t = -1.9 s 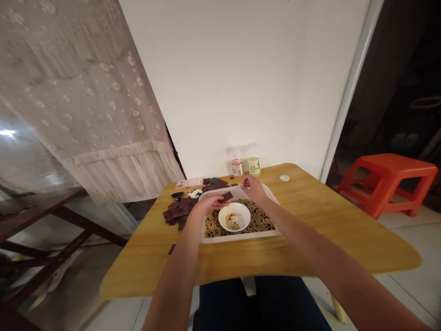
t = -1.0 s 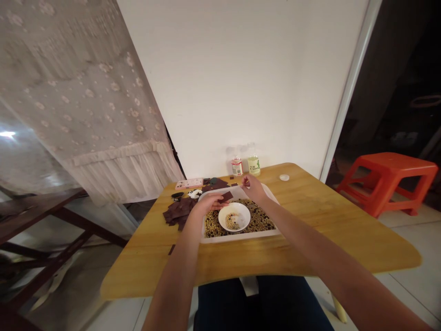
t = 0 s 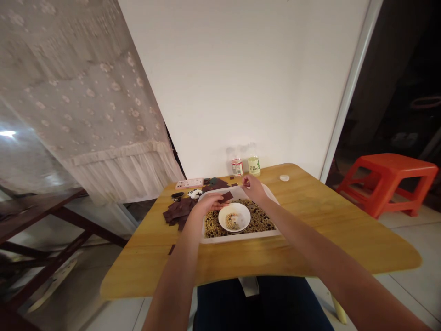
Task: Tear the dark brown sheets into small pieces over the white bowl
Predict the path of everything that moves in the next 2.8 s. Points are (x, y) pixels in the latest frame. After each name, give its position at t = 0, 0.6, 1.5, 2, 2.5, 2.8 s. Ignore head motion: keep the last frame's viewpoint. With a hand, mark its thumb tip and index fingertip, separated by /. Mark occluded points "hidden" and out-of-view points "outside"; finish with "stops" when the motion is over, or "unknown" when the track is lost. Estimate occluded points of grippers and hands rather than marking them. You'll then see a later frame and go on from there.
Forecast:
right hand: (243, 186)/(244, 183) (243, 186)/(244, 183) (240, 185)/(242, 184) (233, 191)/(233, 193) stops

